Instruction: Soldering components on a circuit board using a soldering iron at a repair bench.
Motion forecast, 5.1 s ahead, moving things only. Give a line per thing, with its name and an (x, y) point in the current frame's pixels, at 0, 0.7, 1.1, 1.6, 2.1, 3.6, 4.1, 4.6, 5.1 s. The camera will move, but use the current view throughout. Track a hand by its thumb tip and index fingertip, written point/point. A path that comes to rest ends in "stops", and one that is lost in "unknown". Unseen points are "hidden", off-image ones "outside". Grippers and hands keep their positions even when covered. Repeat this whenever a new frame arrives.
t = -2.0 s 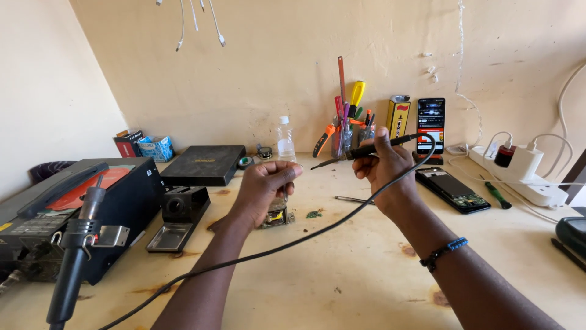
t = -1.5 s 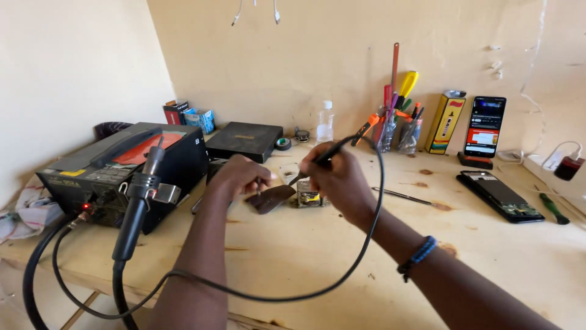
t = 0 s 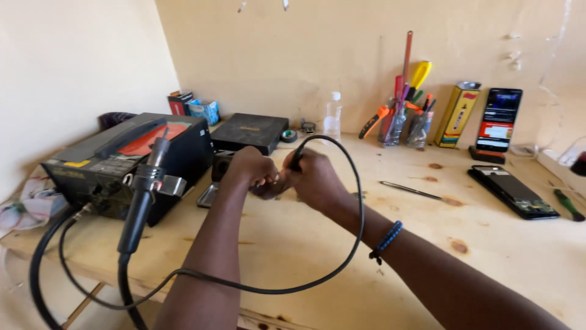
black corded soldering iron: (295, 162) (392, 158) (391, 156) (388, 111) (369, 112) (377, 114) (371, 115) (368, 125) (365, 128)
tiny electronic component: hidden hidden (325, 168) hidden hidden hidden (327, 153) (327, 160) (325, 159)
left hand: (272, 177)/(272, 180) (308, 160)/(306, 158) (322, 170)/(322, 169) (322, 148)/(324, 148) (323, 149)/(323, 153) (324, 150)/(325, 153) (324, 153)/(324, 154) (324, 160)/(322, 163) (325, 160)/(322, 164)
right hand: (284, 172)/(283, 167) (394, 150)/(396, 149) (389, 150)/(392, 148) (394, 102)/(396, 100) (365, 99)/(375, 95) (374, 107)/(378, 102) (359, 102)/(371, 102) (356, 113)/(364, 117) (356, 117)/(364, 119)

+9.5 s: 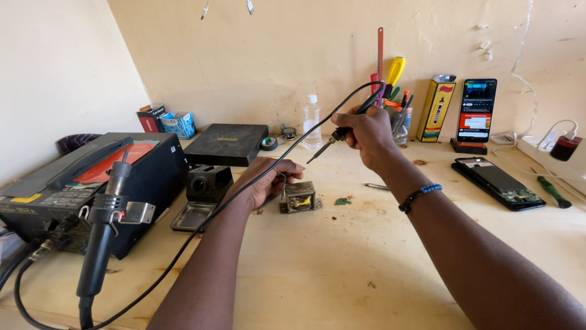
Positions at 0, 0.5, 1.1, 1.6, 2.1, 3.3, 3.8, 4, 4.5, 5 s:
black corded soldering iron: (343, 130) (343, 130) (342, 131) (341, 133) (340, 134) (333, 137) (332, 138) (335, 137) (342, 132) (341, 132)
small thin metal tool: (284, 187) (262, 191) (258, 193) (264, 177) (269, 176) (280, 188) (280, 189) (267, 191) (260, 203) (260, 204)
left hand: (302, 170)/(298, 172) (296, 192)/(293, 184) (294, 190)/(292, 185) (284, 164)/(284, 148) (281, 166)/(287, 162) (294, 177)/(293, 169) (296, 177)/(294, 169) (280, 180)/(278, 173) (291, 190)/(295, 182) (302, 188)/(298, 184)
right hand: (334, 118)/(342, 120) (334, 116)/(344, 118) (332, 118)/(340, 118) (331, 122)/(340, 123) (332, 122)/(339, 123) (326, 127)/(330, 129) (325, 127)/(330, 129) (325, 126)/(331, 128) (334, 120)/(340, 123) (331, 120)/(337, 122)

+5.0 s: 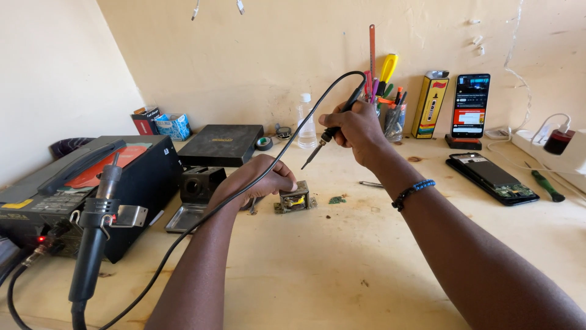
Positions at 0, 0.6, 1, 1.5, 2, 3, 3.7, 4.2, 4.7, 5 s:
left hand: (296, 187)/(292, 184) (294, 176)/(288, 167) stops

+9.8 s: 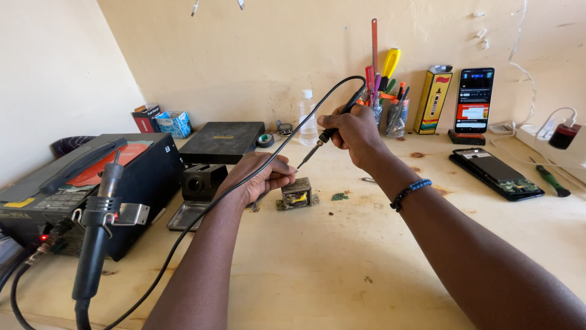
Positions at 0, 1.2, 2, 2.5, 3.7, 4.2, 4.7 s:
black corded soldering iron: (331, 131) (338, 126) (292, 142) (299, 139) (295, 142) (338, 145) (358, 166)
tiny electronic component: (296, 170) (297, 171) hidden hidden hidden hidden (334, 166)
left hand: (294, 170)/(290, 161) (295, 170)/(290, 161) (257, 196)/(253, 188) (269, 168)/(272, 161) (248, 174)/(245, 180) (295, 157)/(297, 149) (332, 163)/(325, 158)
right hand: (321, 120)/(328, 123) (330, 114)/(336, 116) (281, 143)/(284, 140) (289, 140)/(290, 135) (286, 148)/(285, 142) (322, 148)/(323, 137) (341, 173)/(339, 168)

